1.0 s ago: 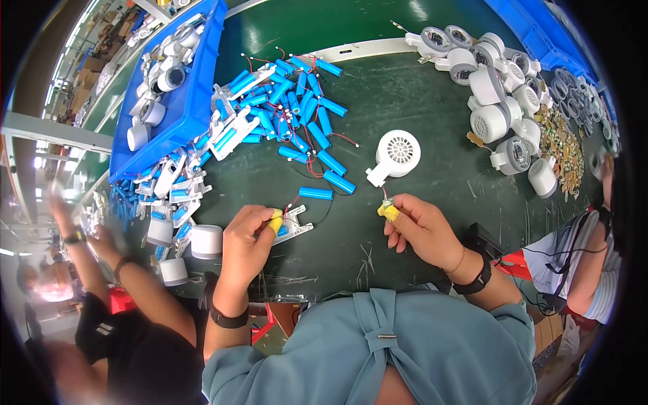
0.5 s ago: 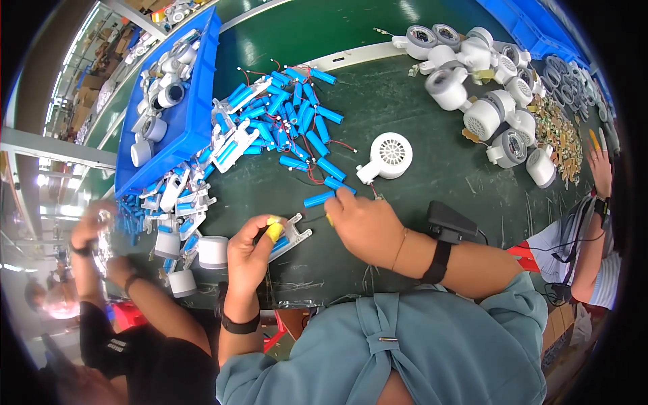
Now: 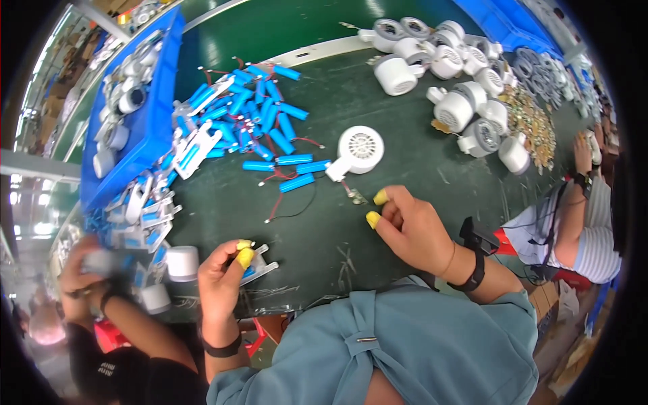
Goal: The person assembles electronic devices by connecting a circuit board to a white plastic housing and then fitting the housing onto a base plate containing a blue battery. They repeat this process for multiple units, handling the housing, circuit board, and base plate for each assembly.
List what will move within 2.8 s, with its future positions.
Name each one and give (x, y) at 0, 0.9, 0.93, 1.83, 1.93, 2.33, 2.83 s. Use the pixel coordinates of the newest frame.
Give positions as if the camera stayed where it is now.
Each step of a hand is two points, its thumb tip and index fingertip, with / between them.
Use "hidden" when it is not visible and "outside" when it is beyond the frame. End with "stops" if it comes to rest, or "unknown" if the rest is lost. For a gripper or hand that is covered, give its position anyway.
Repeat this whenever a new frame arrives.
white round fan housing: (358, 151) (351, 176) (351, 177) (355, 178) (355, 177) (357, 173) (350, 177)
small circuit board: (355, 195) (335, 233) (334, 233) (340, 233) (340, 233) (334, 229) (323, 229)
white base plate with blue battery: (253, 266) hidden hidden (331, 263) (332, 263) (328, 267) (323, 263)
left hand: (246, 254)/(249, 244) (316, 248)/(319, 236) (316, 248)/(319, 236) (327, 249)/(327, 241) (327, 249)/(327, 241) (325, 249)/(323, 229) (319, 242)/(322, 222)
right hand: (373, 224)/(379, 204) (345, 240)/(338, 250) (345, 242)/(338, 251) (345, 244)/(341, 241) (343, 245)/(340, 241) (346, 252)/(346, 236) (348, 209)/(361, 151)

